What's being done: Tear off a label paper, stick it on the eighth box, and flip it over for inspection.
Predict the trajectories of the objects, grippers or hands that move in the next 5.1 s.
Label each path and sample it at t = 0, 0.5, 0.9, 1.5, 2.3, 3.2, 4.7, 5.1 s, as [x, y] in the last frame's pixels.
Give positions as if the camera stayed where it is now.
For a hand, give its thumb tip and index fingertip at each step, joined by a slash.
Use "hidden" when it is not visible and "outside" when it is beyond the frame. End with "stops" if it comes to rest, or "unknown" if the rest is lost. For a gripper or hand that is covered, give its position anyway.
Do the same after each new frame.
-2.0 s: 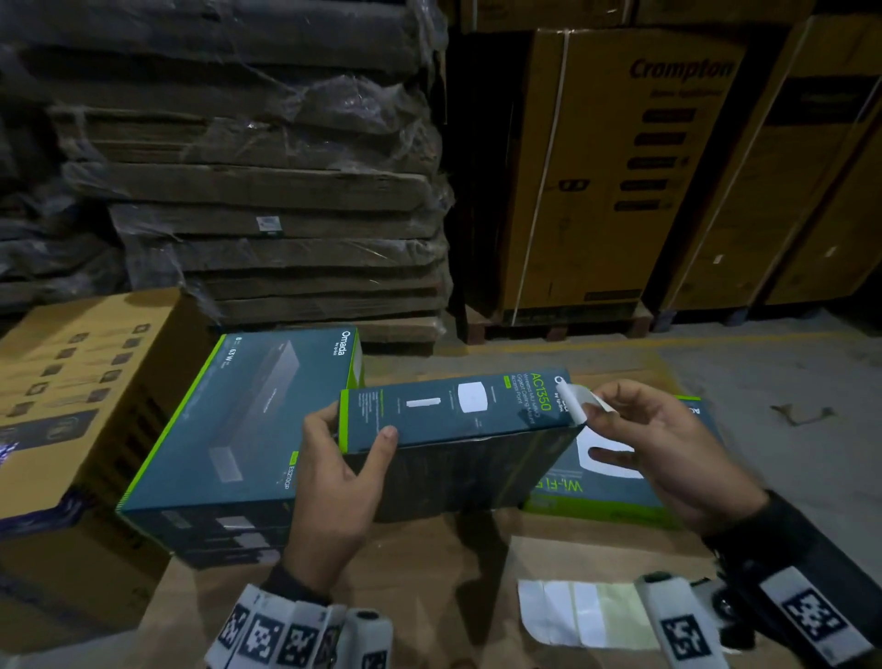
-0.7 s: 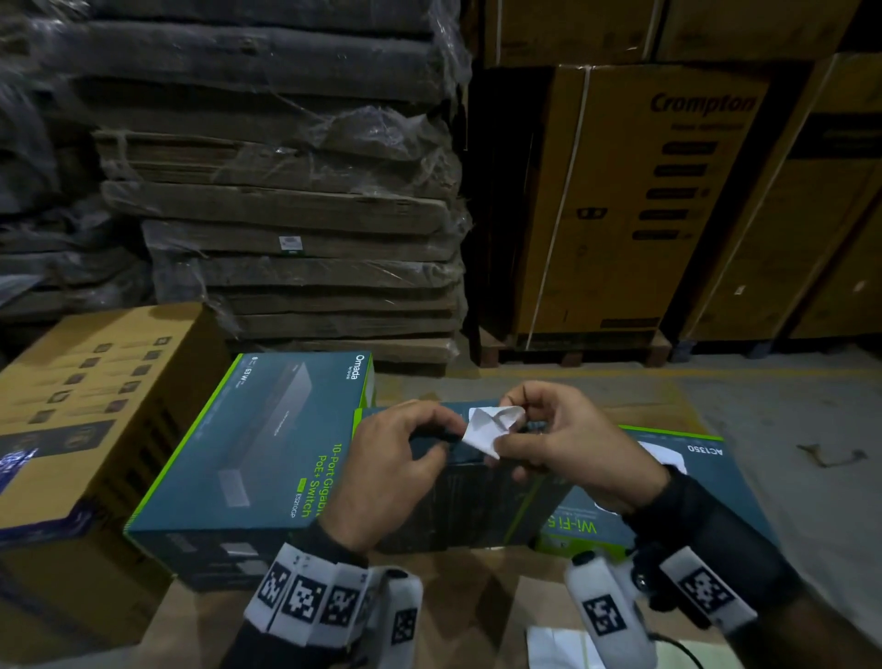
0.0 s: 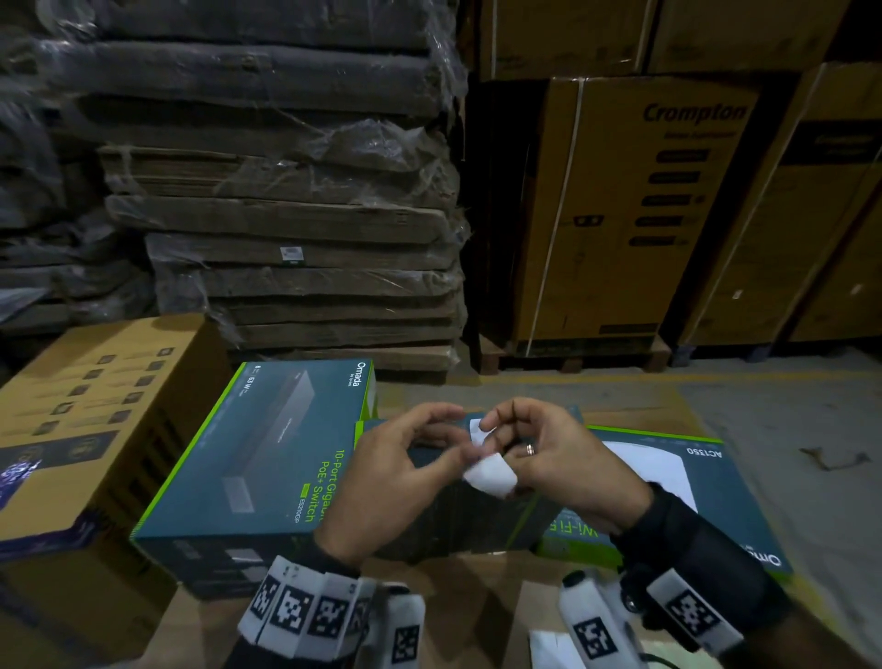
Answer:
small white label: [488, 463] [477, 445] [479, 448] [481, 457] [479, 465] [481, 468] [481, 465] [481, 459]
left hand: [483, 448]/[470, 411] [472, 455]/[471, 446] [469, 428]/[466, 447] [480, 428]/[469, 443] [477, 436]/[465, 445] [478, 435]/[466, 445] [462, 448]/[472, 446] [470, 461]/[472, 446]
right hand: [480, 471]/[479, 435] [467, 467]/[483, 431] [473, 477]/[488, 440] [482, 480]/[510, 462] [483, 482]/[521, 465] [487, 488]/[526, 471] [483, 484]/[523, 480] [480, 481]/[522, 482]

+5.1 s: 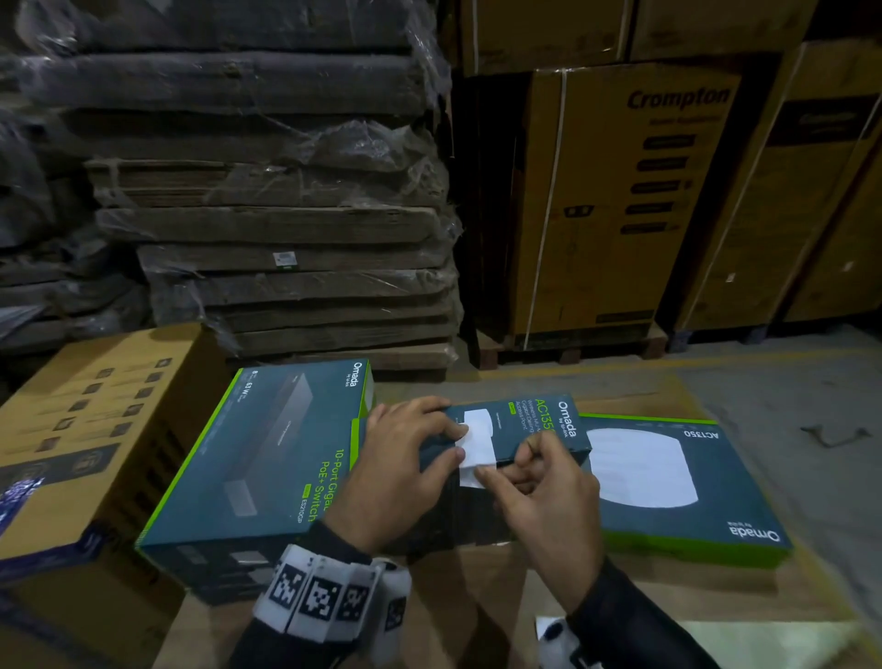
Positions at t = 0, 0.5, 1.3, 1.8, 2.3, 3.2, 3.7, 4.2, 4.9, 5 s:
small white label: [477, 450] [475, 442] [474, 445] [472, 446] [471, 444] [472, 449] [475, 451] [474, 451] [480, 486] [482, 494]
left hand: [465, 452]/[467, 438] [473, 462]/[466, 434] [471, 477]/[461, 442] [473, 477]/[459, 438] [468, 476]/[456, 439] [463, 486]/[455, 440] [465, 487]/[454, 442] [461, 488]/[452, 447] [405, 500]/[362, 443] [392, 499]/[370, 462]
right hand: [477, 471]/[518, 471] [480, 473]/[520, 468] [505, 479]/[531, 461] [508, 514]/[487, 440] [506, 502]/[489, 435] [481, 466]/[478, 437] [496, 470]/[494, 437] [491, 468]/[484, 450] [515, 518]/[536, 419] [526, 491]/[546, 419]

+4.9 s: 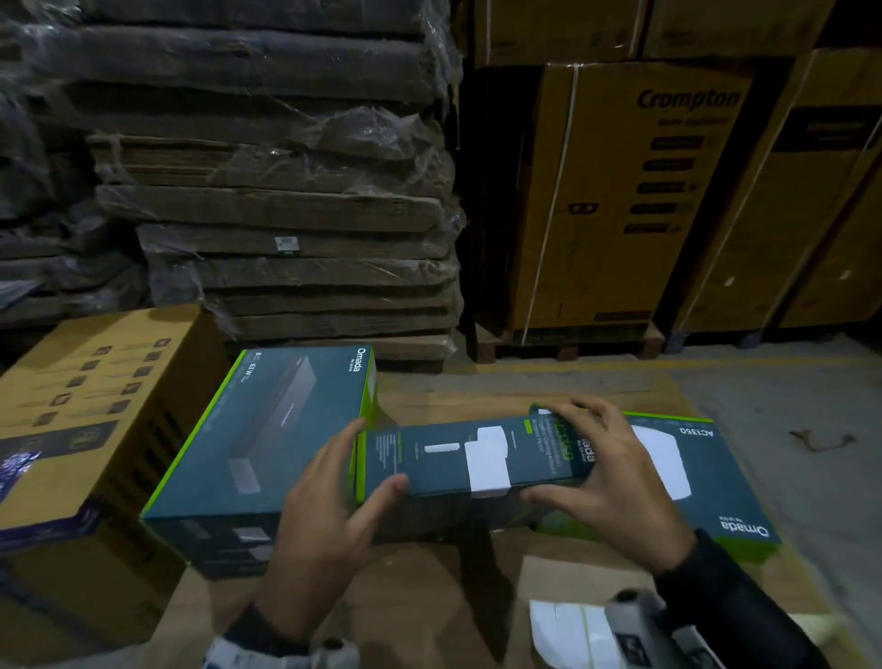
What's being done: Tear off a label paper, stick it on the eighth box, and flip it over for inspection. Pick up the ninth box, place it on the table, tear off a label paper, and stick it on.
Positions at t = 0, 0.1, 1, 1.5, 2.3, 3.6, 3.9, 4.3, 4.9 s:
teal Omada AC1350 box: [466, 476] [467, 478] [486, 559] [500, 509] [345, 364] [290, 404] [290, 400] [289, 398] [271, 398]
small white label: [487, 468] [489, 475] [492, 606] [507, 590] [316, 455] [234, 503] stops
left hand: [414, 478]/[372, 422] [402, 476]/[379, 441] [394, 569]/[405, 542] [386, 573]/[385, 482] [136, 408]/[212, 385] [144, 468]/[146, 438] [146, 462]/[148, 436] [151, 460]/[154, 439] [273, 430]/[275, 403]
right hand: [520, 500]/[542, 406] [533, 473]/[553, 406] [601, 508]/[548, 526] [631, 510]/[582, 475] [442, 355]/[425, 335] [308, 449]/[324, 401] [301, 450]/[319, 402] [305, 447]/[312, 405] [375, 429]/[383, 405]

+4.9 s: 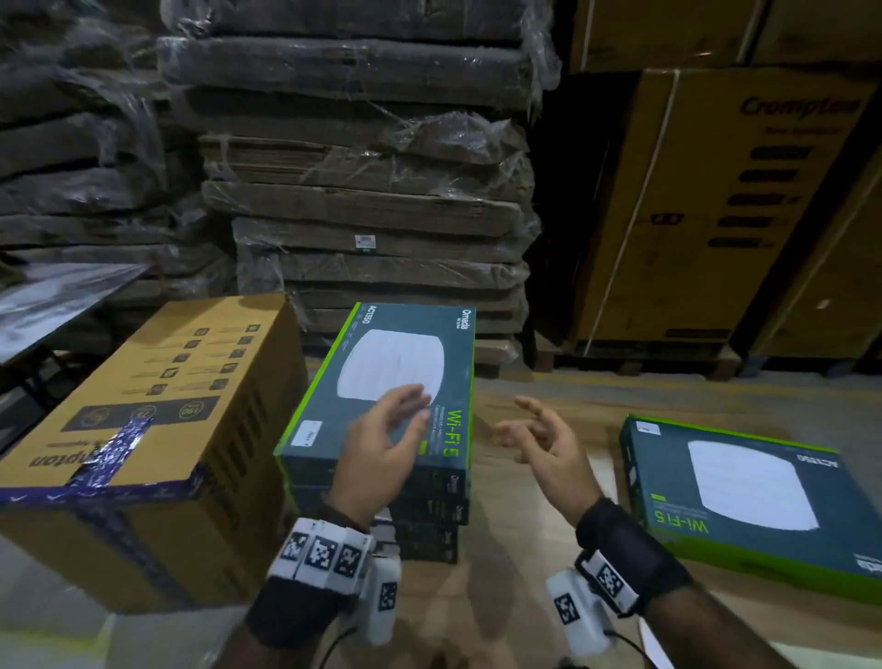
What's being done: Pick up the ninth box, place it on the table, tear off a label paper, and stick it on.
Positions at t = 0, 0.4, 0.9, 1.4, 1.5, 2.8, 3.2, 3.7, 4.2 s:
teal Omada AC1350 box: [751, 494] [751, 494] [751, 494] [738, 495] [739, 496] [657, 485] [673, 471] [655, 443] [695, 438]
left hand: [426, 415]/[426, 390] [618, 453]/[619, 435] [708, 509]/[701, 493] [686, 545]/[659, 488] [681, 545]/[645, 503] [544, 470]/[530, 444] [542, 462]/[531, 438] [519, 443]/[516, 428] [701, 431]/[713, 337]
right hand: [509, 424]/[514, 401] [694, 463]/[686, 450] [844, 529]/[846, 519] [849, 558]/outside [850, 560]/outside [816, 468]/[813, 448] [856, 452]/[856, 427] [798, 439]/[803, 376] [738, 461]/[751, 375]

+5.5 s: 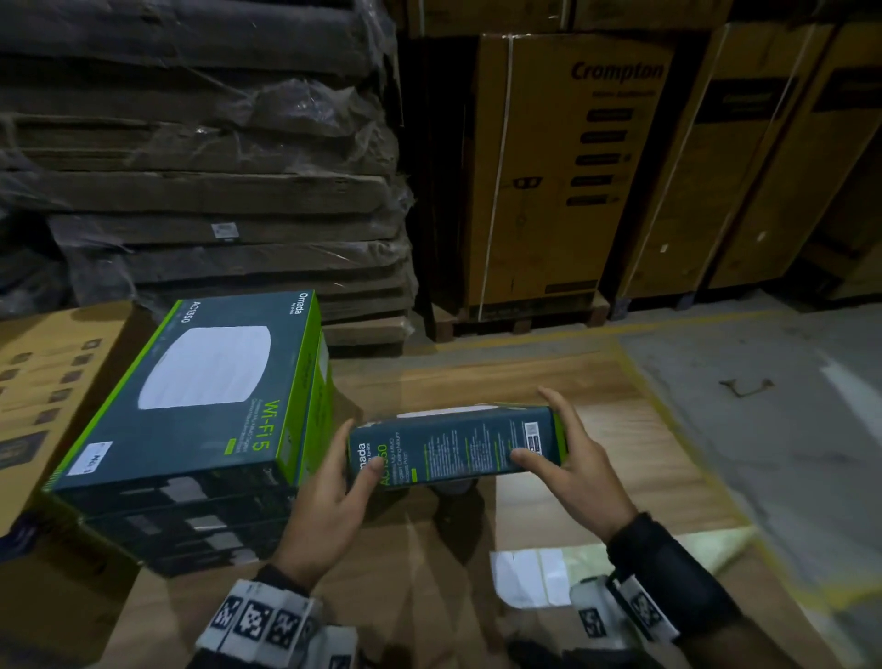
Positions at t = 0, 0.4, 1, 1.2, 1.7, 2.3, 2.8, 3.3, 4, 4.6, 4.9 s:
teal Omada AC1350 box: [455, 444] [444, 437] [429, 448] [429, 454] stops
yellow backing strip with white labels: [593, 566] [593, 566] [593, 566] [593, 566] [593, 566] [593, 566] [670, 558] [675, 557] [661, 524] [619, 504] [619, 504]
small white label: hidden hidden hidden hidden hidden [559, 575] [559, 575] [561, 568] [572, 565] [574, 561] [576, 555]
left hand: [386, 459]/[360, 414] [376, 488]/[365, 443] [369, 530]/[369, 492] [371, 538]/[367, 505] [389, 532]/[372, 499] [538, 549]/[544, 520] [540, 584]/[538, 544] [542, 592]/[536, 542] [552, 562]/[554, 558] [562, 557]/[568, 551] [559, 553]/[564, 548]
right hand: [516, 453]/[535, 391] [508, 482]/[515, 431] [490, 528]/[486, 482] [491, 539]/[486, 495] [508, 538]/[495, 508] [603, 565]/[596, 548] [569, 568]/[560, 552] [558, 581]/[552, 540] [584, 559]/[576, 549] [567, 548]/[567, 545] [577, 547]/[579, 558]

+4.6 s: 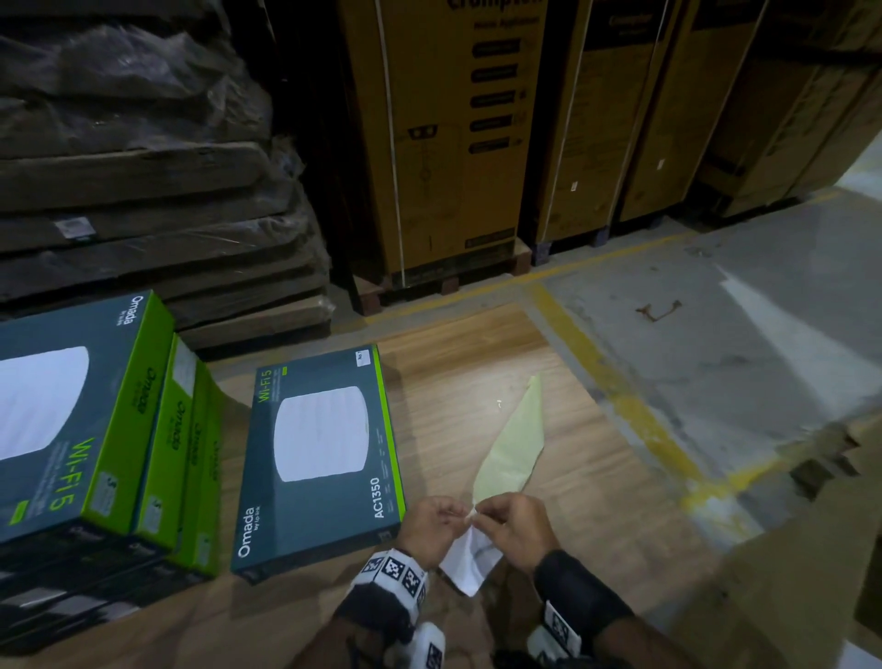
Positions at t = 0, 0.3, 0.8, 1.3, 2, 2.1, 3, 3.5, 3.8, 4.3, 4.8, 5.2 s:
yellow backing strip with white labels: [504, 469] [505, 469] [499, 475] [486, 469] [493, 465] [492, 469] [493, 463] [484, 458] stops
small white label: [477, 530] [477, 524] [490, 511] [509, 497] [526, 499] [529, 500] [516, 469] [453, 485] [425, 502] [389, 527] [396, 504] [392, 505]
left hand: [468, 526]/[471, 521] [465, 522]/[468, 518] [459, 525]/[460, 528] [458, 522]/[463, 526] [487, 508]/[495, 495] [491, 515]/[498, 502] [495, 474]/[490, 488] [447, 481]/[446, 487] [423, 483]/[422, 500] [385, 498]/[386, 524] [274, 539]/[239, 526] [275, 551]/[254, 548]
right hand: [470, 517]/[473, 513] [481, 514]/[481, 525] [501, 518]/[500, 524] [526, 507]/[522, 510] [542, 505]/[538, 510] [548, 506]/[542, 511] [528, 480]/[527, 485] [469, 500]/[446, 482] [429, 488]/[428, 496] [400, 525]/[391, 522] [400, 512]/[400, 499] [399, 517]/[399, 500]

